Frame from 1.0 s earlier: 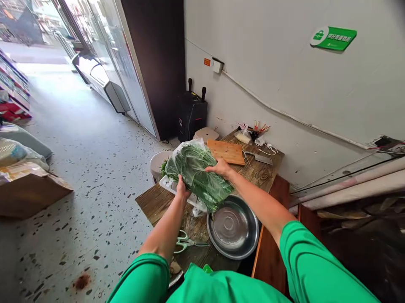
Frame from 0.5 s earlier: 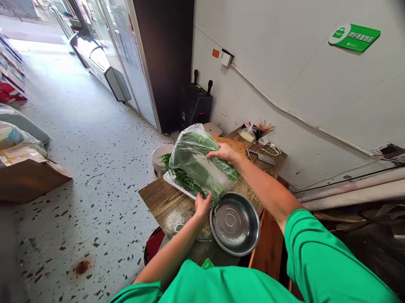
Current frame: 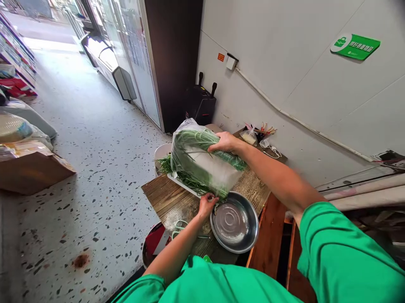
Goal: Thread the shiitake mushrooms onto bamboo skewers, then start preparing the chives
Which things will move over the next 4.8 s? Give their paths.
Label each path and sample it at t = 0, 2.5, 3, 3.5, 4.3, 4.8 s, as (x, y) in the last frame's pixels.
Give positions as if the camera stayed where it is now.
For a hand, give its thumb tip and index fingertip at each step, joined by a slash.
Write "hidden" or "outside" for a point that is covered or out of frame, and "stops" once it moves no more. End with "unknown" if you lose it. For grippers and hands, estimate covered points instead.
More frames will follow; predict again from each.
translucent plastic bag: (204, 160) (212, 167) (206, 170) (200, 170) (204, 165) (207, 162)
bundle of green chives: (210, 146) (216, 162) (209, 170) (202, 175) (206, 174) (201, 180)

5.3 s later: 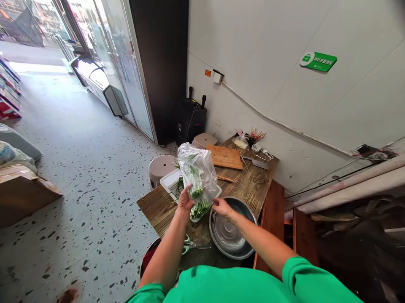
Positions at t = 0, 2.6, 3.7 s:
translucent plastic bag: (198, 173) (198, 183) (202, 180)
bundle of green chives: (195, 181) (197, 188) (200, 188)
right hand: (211, 193)/(211, 192) (220, 190)/(217, 191) (221, 205)/(219, 205)

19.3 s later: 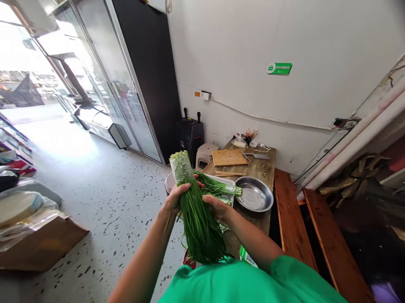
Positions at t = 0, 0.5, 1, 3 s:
thick bundle of green chives: (196, 210) (196, 205) (189, 205) (195, 198)
clear plastic wrap strip: (182, 170) (191, 163) stops
left hand: (191, 185)/(197, 177) (182, 178)/(200, 175) (186, 186)/(199, 183) (191, 188)/(203, 177)
right hand: (200, 205)/(192, 203) (194, 210)/(189, 205) (204, 187)/(206, 183) (210, 164)/(206, 167)

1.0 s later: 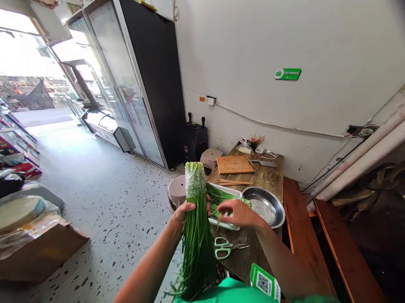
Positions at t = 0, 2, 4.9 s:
thick bundle of green chives: (197, 229) (206, 223) outside
clear plastic wrap strip: (196, 182) (200, 183) (308, 259)
left hand: (194, 206)/(208, 200) (201, 210)/(214, 194) outside
right hand: (216, 209)/(216, 202) (223, 183)/(219, 187) outside

